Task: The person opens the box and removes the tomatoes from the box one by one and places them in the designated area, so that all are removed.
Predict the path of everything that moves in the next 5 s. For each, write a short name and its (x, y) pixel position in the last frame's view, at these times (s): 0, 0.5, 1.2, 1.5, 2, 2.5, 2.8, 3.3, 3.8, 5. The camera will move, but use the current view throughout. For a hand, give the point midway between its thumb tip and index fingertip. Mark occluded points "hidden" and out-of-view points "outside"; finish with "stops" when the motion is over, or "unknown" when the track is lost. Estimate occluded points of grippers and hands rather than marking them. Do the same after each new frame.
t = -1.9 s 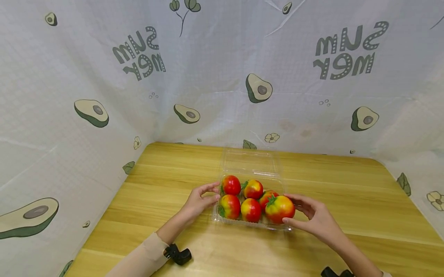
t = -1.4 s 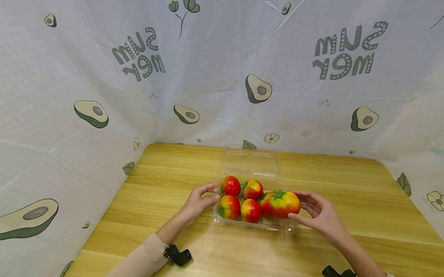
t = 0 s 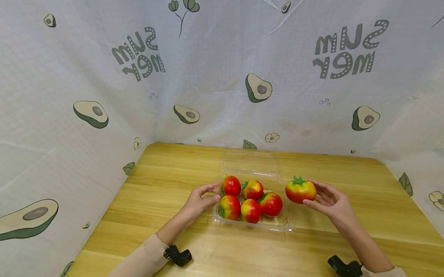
red and yellow tomato: (300, 191) (304, 189) (307, 184) (307, 182) (306, 181) (303, 178) (303, 178) (303, 180) stops
right hand: (316, 192) (320, 190) (324, 187) (323, 186) (321, 183) stops

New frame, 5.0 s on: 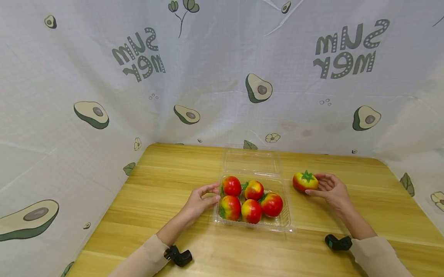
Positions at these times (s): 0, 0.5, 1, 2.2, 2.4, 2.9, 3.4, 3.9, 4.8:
right hand: (321, 183) (328, 182) (329, 179) (292, 192) (287, 194) (282, 197) (280, 200) (280, 202) (280, 207)

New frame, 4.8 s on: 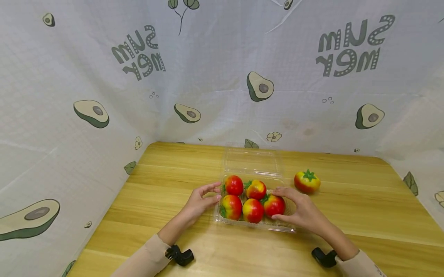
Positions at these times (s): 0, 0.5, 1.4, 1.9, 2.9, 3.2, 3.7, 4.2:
red and yellow tomato: (274, 205) (274, 205) (276, 201) (279, 200) (285, 199) (291, 196) (299, 193) (306, 190)
right hand: (282, 207) (282, 207) (288, 203) (291, 203) (298, 201) (305, 198) (314, 196) (323, 196)

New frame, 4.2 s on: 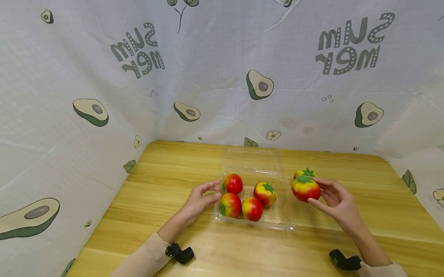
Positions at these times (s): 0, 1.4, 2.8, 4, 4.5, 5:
red and yellow tomato: (306, 189) (328, 184) (335, 181) (335, 185) (336, 187) (336, 189)
right hand: (323, 194) (346, 190) (354, 185) (351, 189) stops

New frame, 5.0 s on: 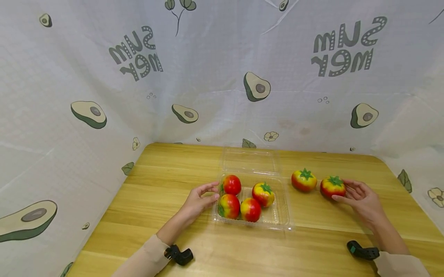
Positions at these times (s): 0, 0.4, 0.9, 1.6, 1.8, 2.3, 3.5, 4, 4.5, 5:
right hand: (350, 189) (350, 189) (350, 190) (355, 184) (354, 180) (337, 179) (296, 188) (284, 190) (277, 190) (274, 190)

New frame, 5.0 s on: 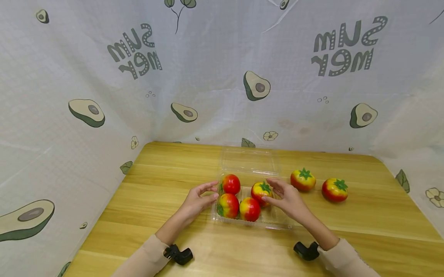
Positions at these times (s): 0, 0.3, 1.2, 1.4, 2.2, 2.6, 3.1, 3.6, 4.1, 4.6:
red and yellow tomato: (262, 193) (262, 193) (261, 192) (262, 192) (262, 190) (263, 189) (266, 188) (268, 189) (270, 189) (274, 188)

